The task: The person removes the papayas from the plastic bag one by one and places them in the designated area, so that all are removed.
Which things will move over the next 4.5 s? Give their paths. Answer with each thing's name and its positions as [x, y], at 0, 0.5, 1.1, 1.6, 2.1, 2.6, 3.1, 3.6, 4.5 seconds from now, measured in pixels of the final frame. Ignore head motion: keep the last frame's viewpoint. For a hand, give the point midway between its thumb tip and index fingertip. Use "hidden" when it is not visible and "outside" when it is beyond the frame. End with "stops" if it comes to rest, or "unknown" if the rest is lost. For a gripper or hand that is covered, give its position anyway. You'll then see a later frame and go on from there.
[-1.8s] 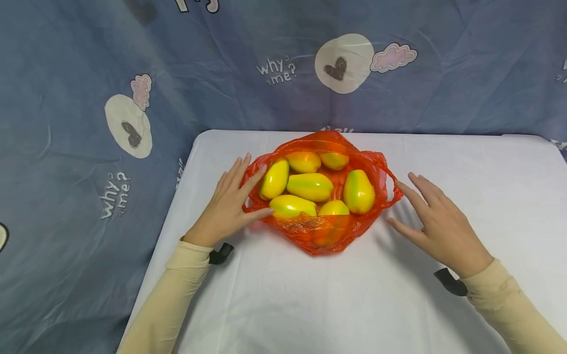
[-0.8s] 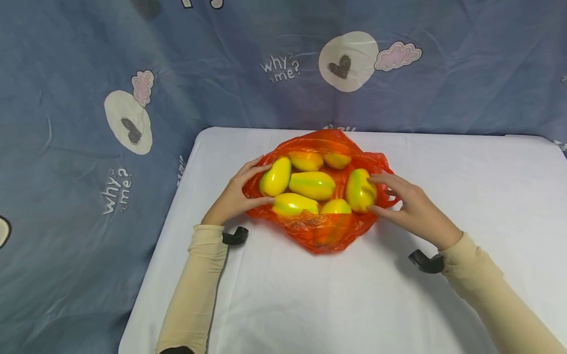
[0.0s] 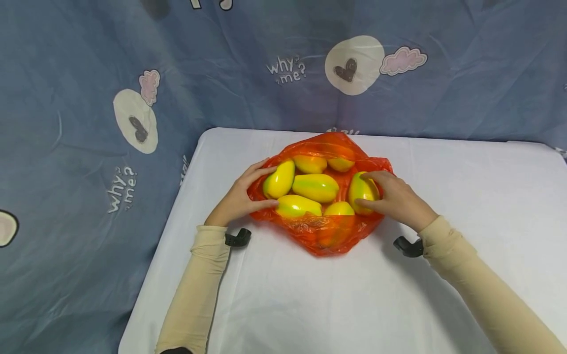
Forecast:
yellow-green papaya: [363, 194] [363, 193] [366, 185] [377, 182] [401, 179] [407, 182] [410, 185] [407, 190] [413, 193]
right hand: [349, 190] [348, 190] [356, 183] [371, 181] [396, 178] [402, 182] [403, 184] [400, 187] [407, 188]

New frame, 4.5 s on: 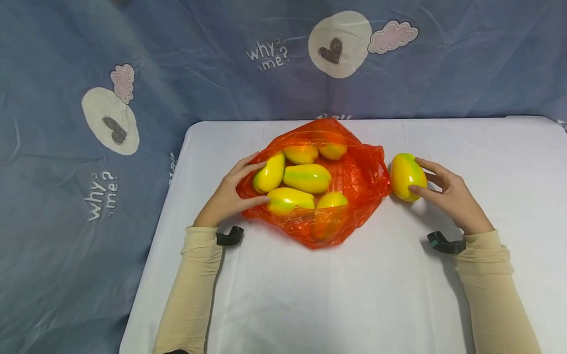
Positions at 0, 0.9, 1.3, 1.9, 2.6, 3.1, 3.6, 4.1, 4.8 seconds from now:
right hand: [402, 173] [411, 172] [411, 173] [411, 173] [416, 170] [425, 164] [405, 166] [379, 166] [335, 175]

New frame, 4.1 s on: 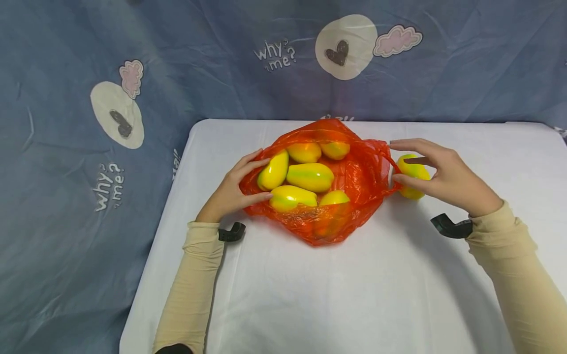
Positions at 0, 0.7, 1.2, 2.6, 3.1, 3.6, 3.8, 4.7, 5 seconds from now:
yellow-green papaya: [311, 177] [311, 177] [311, 177] [309, 178] [309, 179] [310, 177] [313, 177] [324, 164] [330, 160]
right hand: [382, 166] [338, 173] [312, 177] [294, 185] [293, 186] [296, 182] [299, 180] [313, 165] [320, 160]

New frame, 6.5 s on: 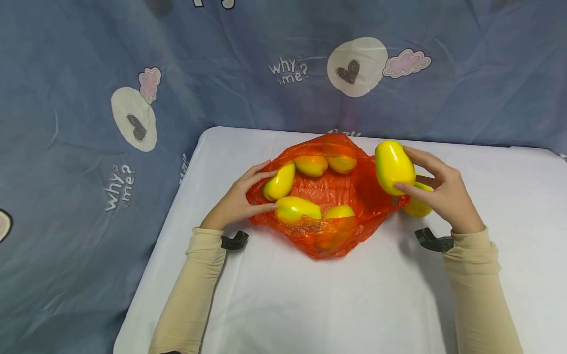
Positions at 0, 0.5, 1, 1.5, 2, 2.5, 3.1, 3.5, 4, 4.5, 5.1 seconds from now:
yellow-green papaya: [395, 168] [418, 166] [436, 169] [450, 178] [458, 184] [455, 192] [451, 195] stops
right hand: [390, 168] [414, 166] [432, 170] [446, 178] [453, 184] [450, 189] [445, 190] [443, 191] unknown

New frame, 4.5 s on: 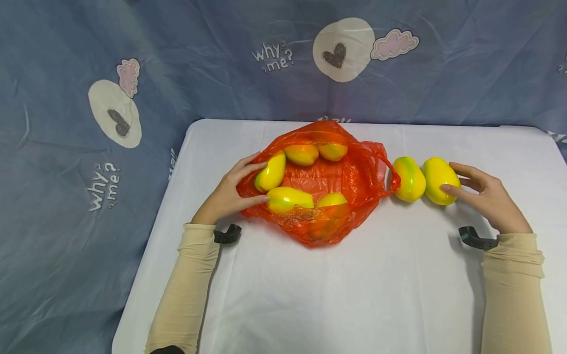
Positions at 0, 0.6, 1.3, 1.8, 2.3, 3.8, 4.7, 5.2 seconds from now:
right hand: [436, 175] [437, 175] [439, 176] [438, 177] [437, 176] [441, 164] [375, 172] [338, 171]

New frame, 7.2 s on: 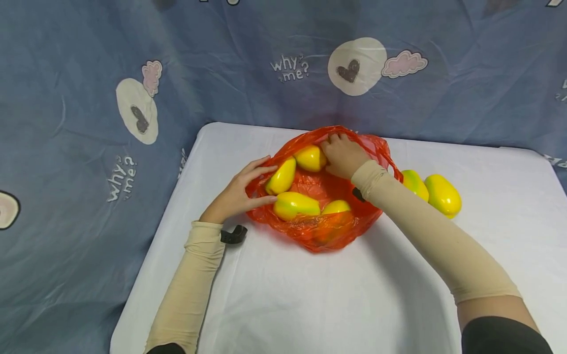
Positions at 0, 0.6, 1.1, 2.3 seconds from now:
yellow-green papaya: [338, 157] [339, 159] [340, 165] [340, 170]
right hand: [316, 158] [322, 161] [323, 170] [323, 167]

